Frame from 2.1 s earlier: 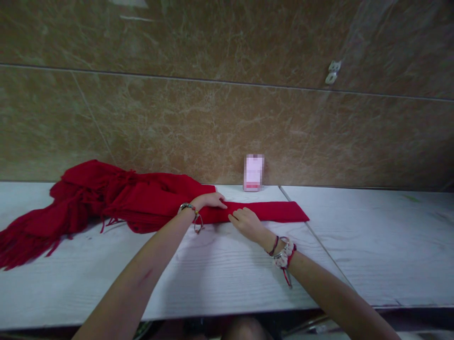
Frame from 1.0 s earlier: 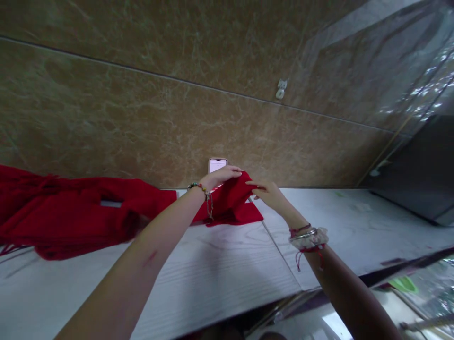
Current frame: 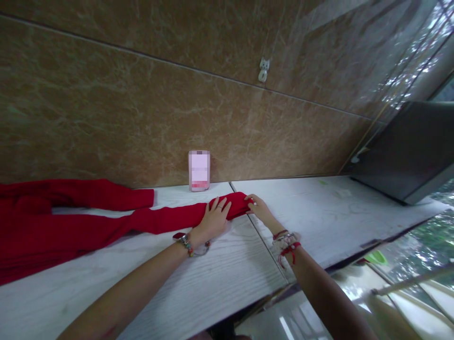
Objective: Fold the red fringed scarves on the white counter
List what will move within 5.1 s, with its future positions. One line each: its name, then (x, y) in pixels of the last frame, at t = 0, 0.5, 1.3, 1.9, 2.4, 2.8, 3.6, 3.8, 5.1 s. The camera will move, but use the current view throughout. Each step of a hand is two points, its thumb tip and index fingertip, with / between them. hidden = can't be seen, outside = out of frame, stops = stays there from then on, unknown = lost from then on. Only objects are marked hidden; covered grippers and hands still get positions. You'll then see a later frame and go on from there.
red fringed scarf: (193, 214) (189, 214) (184, 216) (184, 216) (187, 218) (186, 219) (185, 218) (186, 217) (189, 216)
left hand: (225, 219)/(230, 203) (229, 217)/(226, 198) (206, 217)/(223, 209) (227, 218)/(229, 206) (228, 217)/(231, 205) (226, 218)/(231, 206) (228, 219)/(232, 209) (228, 217)/(231, 205) (233, 220)/(233, 207)
right hand: (247, 205)/(244, 200) (245, 203)/(243, 197) (241, 198)/(242, 189) (241, 196)/(238, 188) (240, 196)/(237, 188) (238, 196)/(236, 189) (234, 197)/(227, 195) (237, 199)/(231, 197) (250, 201)/(249, 190)

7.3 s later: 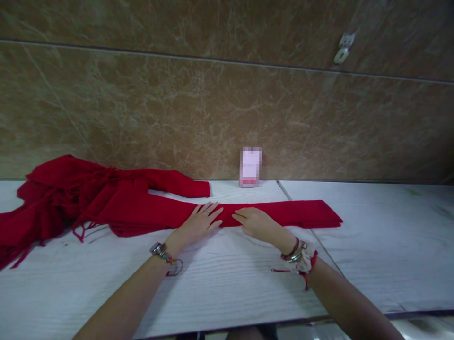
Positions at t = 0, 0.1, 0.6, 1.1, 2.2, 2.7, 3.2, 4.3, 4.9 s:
red fringed scarf: (226, 214) (227, 215) (235, 215) (246, 209) (249, 215) (247, 215) stops
left hand: (221, 223)/(223, 210) (220, 222)/(222, 211) (244, 206)/(242, 203) (261, 199)/(260, 200) (286, 209)/(303, 199) (314, 219)/(309, 204) (310, 224)/(312, 211) (315, 230)/(320, 219) (320, 233)/(322, 218)
right hand: (241, 225)/(232, 218) (246, 221)/(236, 217) (261, 221)/(256, 221) (265, 216)/(256, 209) (339, 196)/(333, 192) (342, 210)/(336, 203) (335, 211)/(330, 205) (326, 202)/(324, 196) (323, 202)/(313, 194)

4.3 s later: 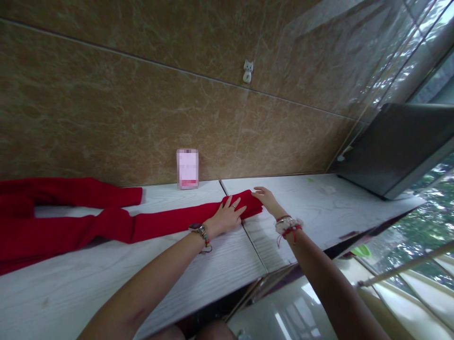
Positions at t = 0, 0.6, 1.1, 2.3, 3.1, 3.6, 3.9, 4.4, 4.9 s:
red fringed scarf: (184, 218) (184, 219) (180, 219) (156, 224) (169, 220) (173, 217) (169, 214) (186, 199) (178, 214)
left hand: (239, 218)/(245, 208) (243, 220)/(246, 207) (224, 220)/(220, 204) (150, 236)/(152, 218) (156, 221)/(166, 212) (186, 205)/(184, 206) (184, 199)/(189, 195) (209, 176)/(213, 172) (230, 202)/(226, 181)
right hand: (252, 194)/(251, 189) (251, 194)/(245, 189) (250, 196)/(244, 190) (163, 236)/(160, 220) (186, 225)/(185, 227) (193, 221)/(185, 213) (189, 218)/(180, 209) (208, 184)/(207, 177) (241, 173)/(241, 167)

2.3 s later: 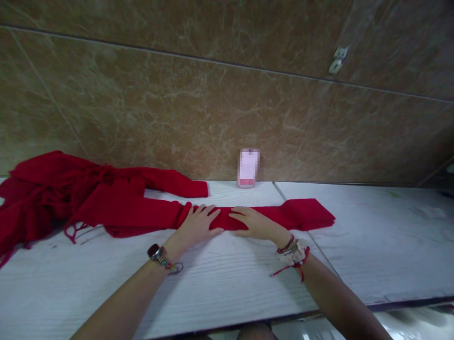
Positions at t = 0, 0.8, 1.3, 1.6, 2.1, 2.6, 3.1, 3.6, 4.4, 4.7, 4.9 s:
red fringed scarf: (225, 218) (235, 216) (241, 214) (239, 211) (255, 200) (246, 213) (238, 213) stops
left hand: (221, 228)/(220, 211) (223, 215)/(229, 207) (254, 205)/(249, 206) (253, 199)/(254, 196) (279, 178)/(282, 175) (301, 209)/(294, 185) (304, 218)/(303, 202) (287, 206)/(309, 203) (297, 212)/(307, 209) (304, 223)/(307, 211) (303, 225)/(307, 212)
right hand: (233, 231)/(228, 215) (253, 225)/(251, 226) (261, 222)/(252, 213) (258, 219)/(248, 208) (284, 188)/(279, 180) (318, 179)/(317, 172) (328, 204)/(320, 197) (331, 206)/(325, 201) (334, 207)/(326, 198) (332, 209)/(323, 201) (331, 206)/(323, 200)

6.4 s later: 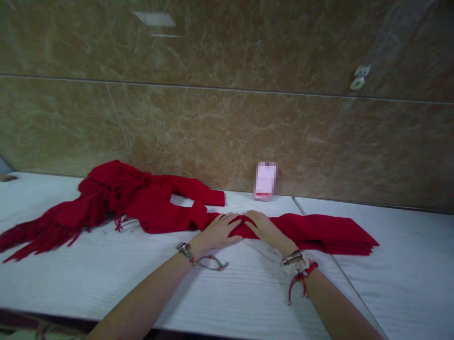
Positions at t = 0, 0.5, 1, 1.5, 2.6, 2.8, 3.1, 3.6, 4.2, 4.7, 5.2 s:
left hand: (242, 238)/(243, 222) (241, 238)/(243, 222) (238, 235)/(237, 218) (238, 235)/(236, 217) (226, 228)/(228, 217) (229, 229)/(230, 217) (238, 236)/(238, 221) (237, 233)/(236, 221) (236, 235)/(233, 219) stops
right hand: (246, 223)/(240, 216) (246, 229)/(241, 220) (247, 236)/(241, 223) (258, 229)/(242, 221) (256, 230)/(253, 217) (256, 233)/(254, 219) (260, 226)/(262, 212) (262, 231)/(265, 217) (248, 235)/(248, 219) (248, 235)/(245, 220) (265, 234)/(260, 221)

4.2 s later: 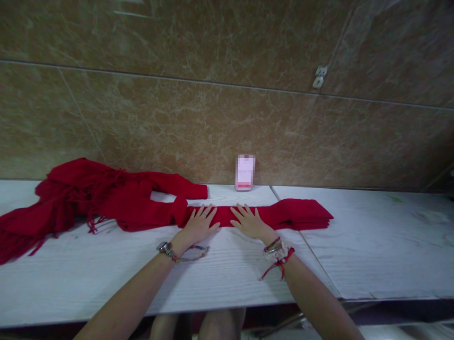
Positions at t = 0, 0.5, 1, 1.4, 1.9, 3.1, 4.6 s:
red fringed scarf: (224, 216) (223, 217) (226, 217) (232, 217) (231, 218) (239, 213) (283, 204)
left hand: (219, 224)/(216, 210) (218, 225)/(216, 210) (217, 225)/(215, 210) (226, 214)/(226, 208) (236, 212)/(236, 211) (248, 201)/(250, 199) (313, 184)/(310, 177)
right hand: (230, 222)/(230, 209) (229, 222)/(227, 210) (245, 220)/(241, 210) (250, 226)/(244, 218) (249, 223)/(245, 221) (258, 214)/(251, 207) (326, 192)/(320, 188)

